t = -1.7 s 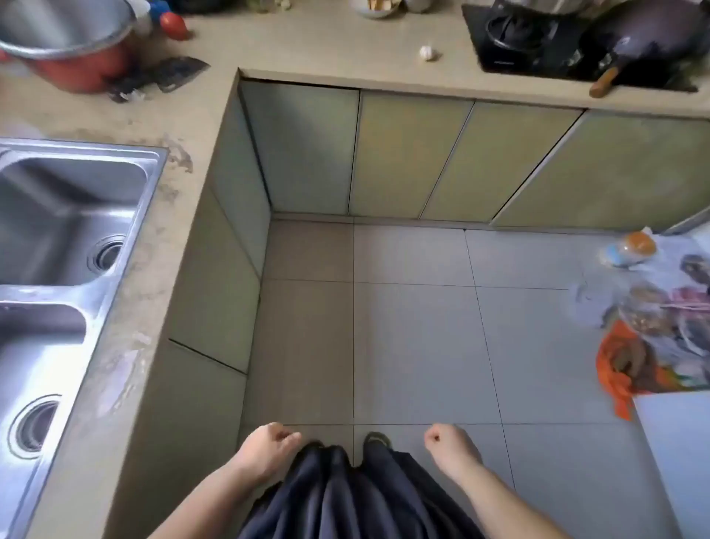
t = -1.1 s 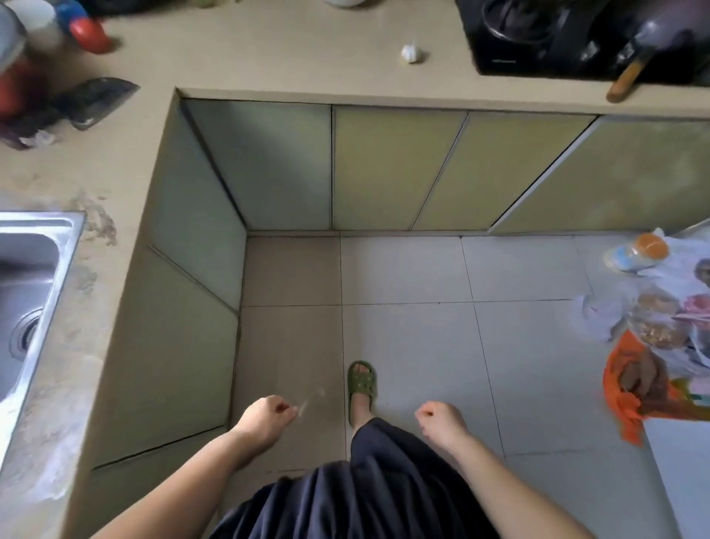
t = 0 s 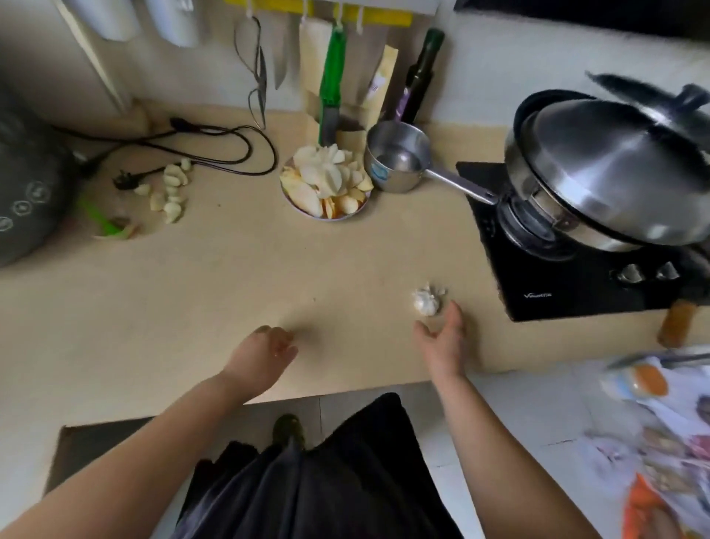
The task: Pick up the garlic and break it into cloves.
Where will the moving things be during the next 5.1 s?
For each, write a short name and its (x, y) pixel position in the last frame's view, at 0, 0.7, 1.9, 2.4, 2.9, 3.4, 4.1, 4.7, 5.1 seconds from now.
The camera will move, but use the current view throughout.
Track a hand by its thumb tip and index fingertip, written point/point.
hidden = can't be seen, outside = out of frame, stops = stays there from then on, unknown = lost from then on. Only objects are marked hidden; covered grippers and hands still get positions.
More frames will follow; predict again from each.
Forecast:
white garlic bulb: (427, 301) (357, 284) (330, 260) (336, 278) (345, 276) (358, 274) (338, 286) stops
half garlic bulb: hidden hidden hidden hidden hidden (333, 263) (286, 240) stops
left hand: (293, 343)/(291, 342) (344, 271)/(375, 278) (344, 267)/(332, 247) (320, 256)/(343, 297) (341, 260)/(348, 292) (316, 273)/(327, 286) (333, 276)/(336, 298) (340, 271)/(332, 281) (340, 281)/(337, 291)
right hand: (418, 323)/(446, 303) (362, 294)/(356, 274) (361, 287)/(375, 297) (347, 275)/(348, 290) (341, 272)/(345, 287) (362, 262)/(347, 278) (337, 274)/(328, 284) (342, 274)/(325, 278) (342, 279)/(329, 283)

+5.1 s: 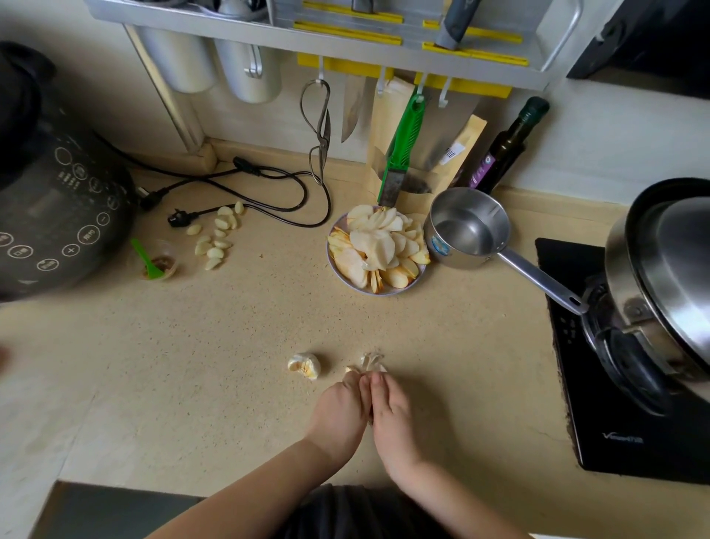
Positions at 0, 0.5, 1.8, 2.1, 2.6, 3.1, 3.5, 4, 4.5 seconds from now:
white garlic bulb: (365, 383) (360, 377) (346, 363) stops
left hand: (369, 378)/(365, 384) (359, 372)/(354, 350) (382, 380)/(382, 386) (368, 376)/(364, 381) (363, 384)/(365, 385) (379, 391)/(367, 375) (375, 388)/(367, 402) (352, 371)/(360, 397) (321, 369)/(313, 339)
right hand: (372, 375)/(356, 379) (371, 371)/(357, 364) (377, 368)/(356, 377) (369, 376)/(349, 366) (369, 382)/(347, 377) (377, 374)/(368, 387) (374, 375)/(367, 401) (361, 386)/(358, 399) (396, 388)/(392, 370)

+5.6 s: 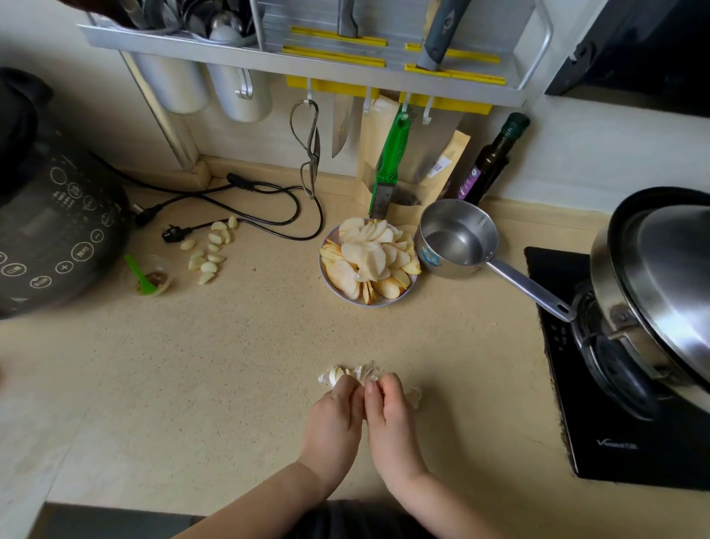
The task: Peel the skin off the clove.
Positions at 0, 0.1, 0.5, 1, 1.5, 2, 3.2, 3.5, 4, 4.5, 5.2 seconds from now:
half garlic bulb: (362, 391) (362, 393) (358, 391) (352, 389) (360, 394) (366, 406) hidden hidden hidden hidden hidden
garlic clove: hidden hidden hidden hidden hidden hidden (353, 414) (351, 411) (356, 411) (363, 400) (351, 407)
left hand: (359, 387)/(360, 405) (356, 389)/(359, 404) (345, 379)/(348, 392) (348, 376)/(359, 391) (339, 380)/(355, 380) (369, 395)/(360, 415) (353, 388)/(359, 430) (344, 394)/(360, 429) (353, 389)/(348, 442) (362, 395)/(369, 418) (349, 388)/(349, 428)
right hand: (366, 383)/(367, 398) (366, 387)/(364, 399) (363, 378)/(361, 387) (349, 380)/(347, 398) (365, 377)/(358, 394) (369, 381)/(352, 394) (348, 395)/(349, 419) (347, 393)/(349, 420) (350, 407)/(361, 410) (368, 384)/(350, 404) (368, 387)/(365, 401)

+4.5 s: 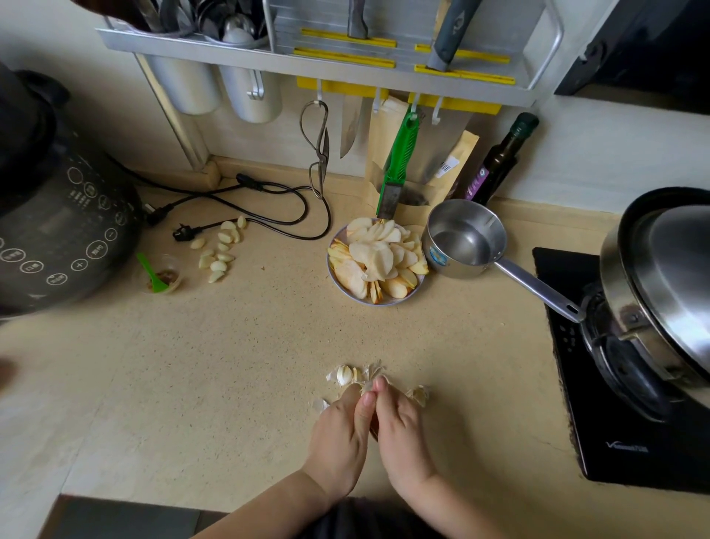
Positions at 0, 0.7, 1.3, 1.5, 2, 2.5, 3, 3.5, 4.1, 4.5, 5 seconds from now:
garlic clove: (372, 398) (359, 405) (357, 405) (366, 406) (371, 406) (376, 416) (373, 412) (369, 412) (368, 407) (371, 409) (374, 415)
left hand: (371, 393)/(377, 416) (357, 386)/(357, 426) (354, 383)/(365, 431) (357, 394)/(364, 437) (365, 396)/(372, 430) (373, 408)/(381, 423) (368, 406)/(372, 423) (361, 404)/(369, 422) (362, 398)/(373, 414) (363, 404)/(379, 411) (377, 419)/(380, 414)
right hand: (376, 382)/(358, 402) (376, 385)/(373, 399) (360, 398)/(372, 417) (368, 397)/(372, 416) (385, 385)/(376, 403) (389, 412)/(403, 419) (381, 417)/(377, 410) (378, 424)/(378, 423) (376, 421)/(381, 428) (384, 416)/(386, 423) (385, 417)/(385, 425)

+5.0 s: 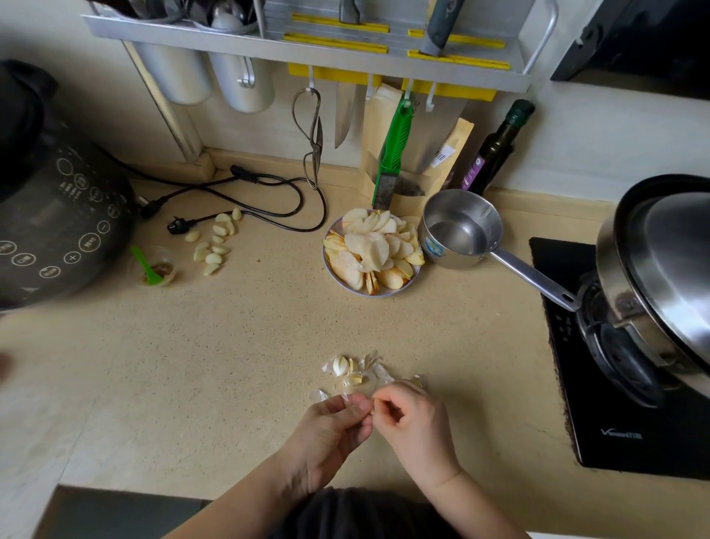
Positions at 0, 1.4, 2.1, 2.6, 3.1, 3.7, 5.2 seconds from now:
garlic clove: (369, 405) (362, 419) (368, 433) (363, 415) (368, 415) (358, 426) (356, 430)
left hand: (372, 408)/(375, 404) (362, 428)/(369, 406) (368, 446)/(373, 420) (365, 424)/(368, 420) (374, 422)/(369, 421) (354, 427)/(357, 420) (357, 436)/(359, 431)
right hand: (381, 407)/(380, 414) (375, 430)/(378, 431) (391, 415)/(400, 428) (369, 430)/(366, 429) (378, 435)/(381, 435) (366, 432)/(363, 427) (366, 443)/(371, 450)

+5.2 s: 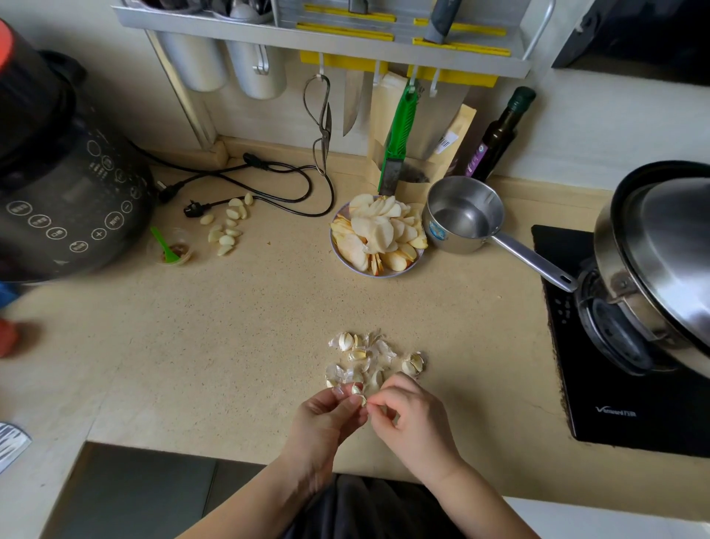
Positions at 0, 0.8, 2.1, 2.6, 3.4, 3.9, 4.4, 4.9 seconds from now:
left hand: (360, 401)/(362, 397) (369, 406)/(382, 391) (363, 398)/(364, 393) (358, 394)/(357, 383) (359, 390)/(363, 383) (357, 391)/(362, 380) (356, 396)/(361, 379) (364, 398)/(367, 387)
right hand: (369, 408)/(373, 413) (397, 384)/(403, 391) (375, 378)/(385, 397) (372, 385)/(368, 380) (370, 393)/(366, 397) (376, 389)/(369, 391) (369, 391)/(368, 385) (371, 394)/(363, 378)

